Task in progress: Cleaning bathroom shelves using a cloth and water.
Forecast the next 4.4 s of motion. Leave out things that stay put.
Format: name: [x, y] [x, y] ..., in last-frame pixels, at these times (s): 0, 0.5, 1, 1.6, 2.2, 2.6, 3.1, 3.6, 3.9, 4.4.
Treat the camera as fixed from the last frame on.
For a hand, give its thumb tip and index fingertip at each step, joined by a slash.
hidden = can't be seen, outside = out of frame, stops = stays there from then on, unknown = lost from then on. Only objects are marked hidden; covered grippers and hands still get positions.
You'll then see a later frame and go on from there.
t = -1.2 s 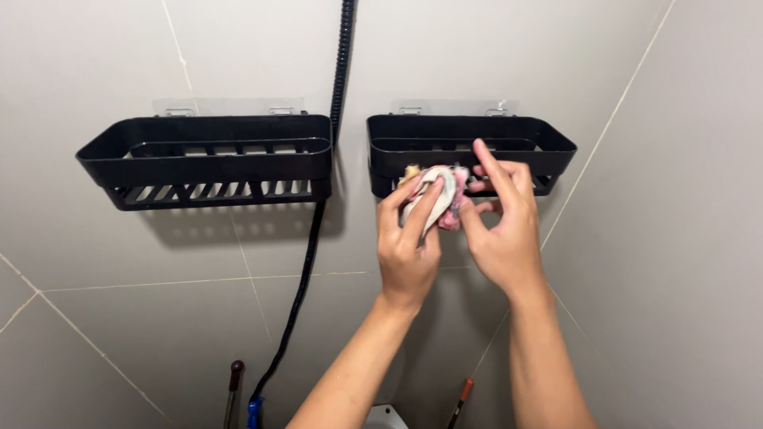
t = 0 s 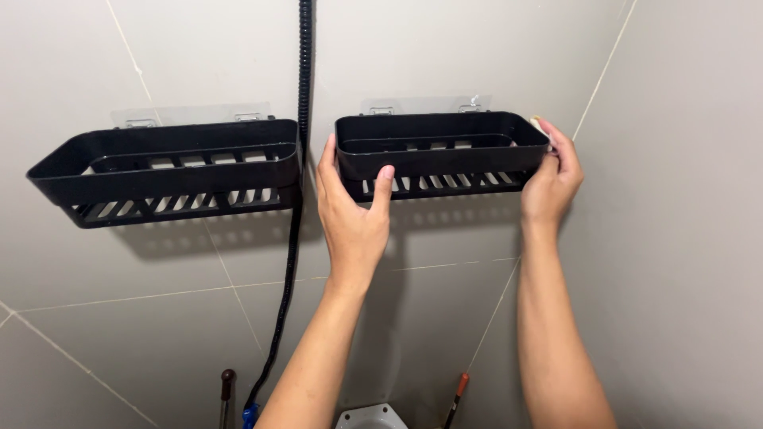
crumpled white and pink cloth: [541, 133] [467, 228] [400, 212] [385, 217] [381, 218] [381, 216] [384, 218] [412, 214] [425, 192] [454, 189]
left hand: [389, 167]/[330, 134] [394, 171]/[326, 128] [377, 141]/[367, 108] [397, 111]/[407, 111] [399, 111]/[407, 111] [399, 109]/[409, 111] [395, 112]/[406, 111] [389, 106]/[400, 111] stops
right hand: [553, 152]/[543, 118] [490, 218]/[472, 204] [411, 201]/[399, 192] [407, 207]/[388, 196] [404, 202]/[387, 187] [396, 201]/[379, 192] [402, 199]/[381, 191] [434, 194]/[418, 187] [440, 166]/[427, 160] [470, 166]/[461, 163]

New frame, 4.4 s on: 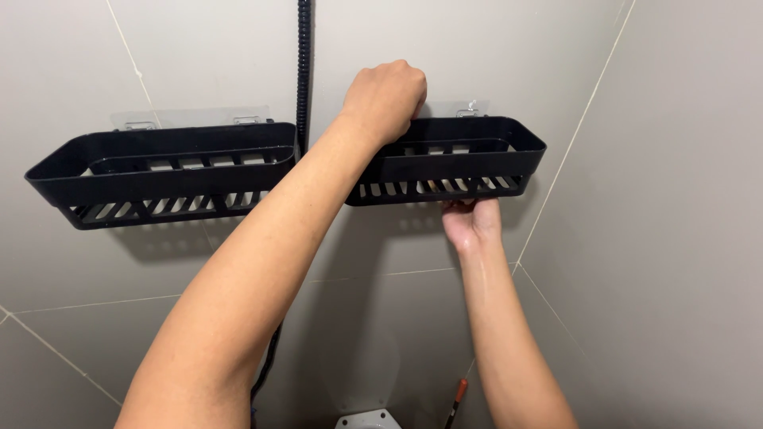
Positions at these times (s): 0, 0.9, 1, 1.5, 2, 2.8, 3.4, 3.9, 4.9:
crumpled white and pink cloth: [460, 194] [490, 207] [495, 200] [491, 203] [522, 197] [523, 189] [537, 149] [554, 203] outside
left hand: [394, 110]/[405, 116] [393, 109]/[404, 114] [394, 108]/[404, 112] [394, 105]/[403, 110] [393, 103]/[401, 108] [397, 102]/[404, 107] [390, 101]/[399, 106] [403, 107]/[406, 106] outside
right hand: [477, 172]/[467, 169] [505, 196]/[494, 190] [511, 182]/[499, 170] [503, 188]/[493, 180] [534, 190]/[530, 177] [531, 173]/[526, 161] [536, 141]/[528, 131] [578, 194]/[577, 183] outside

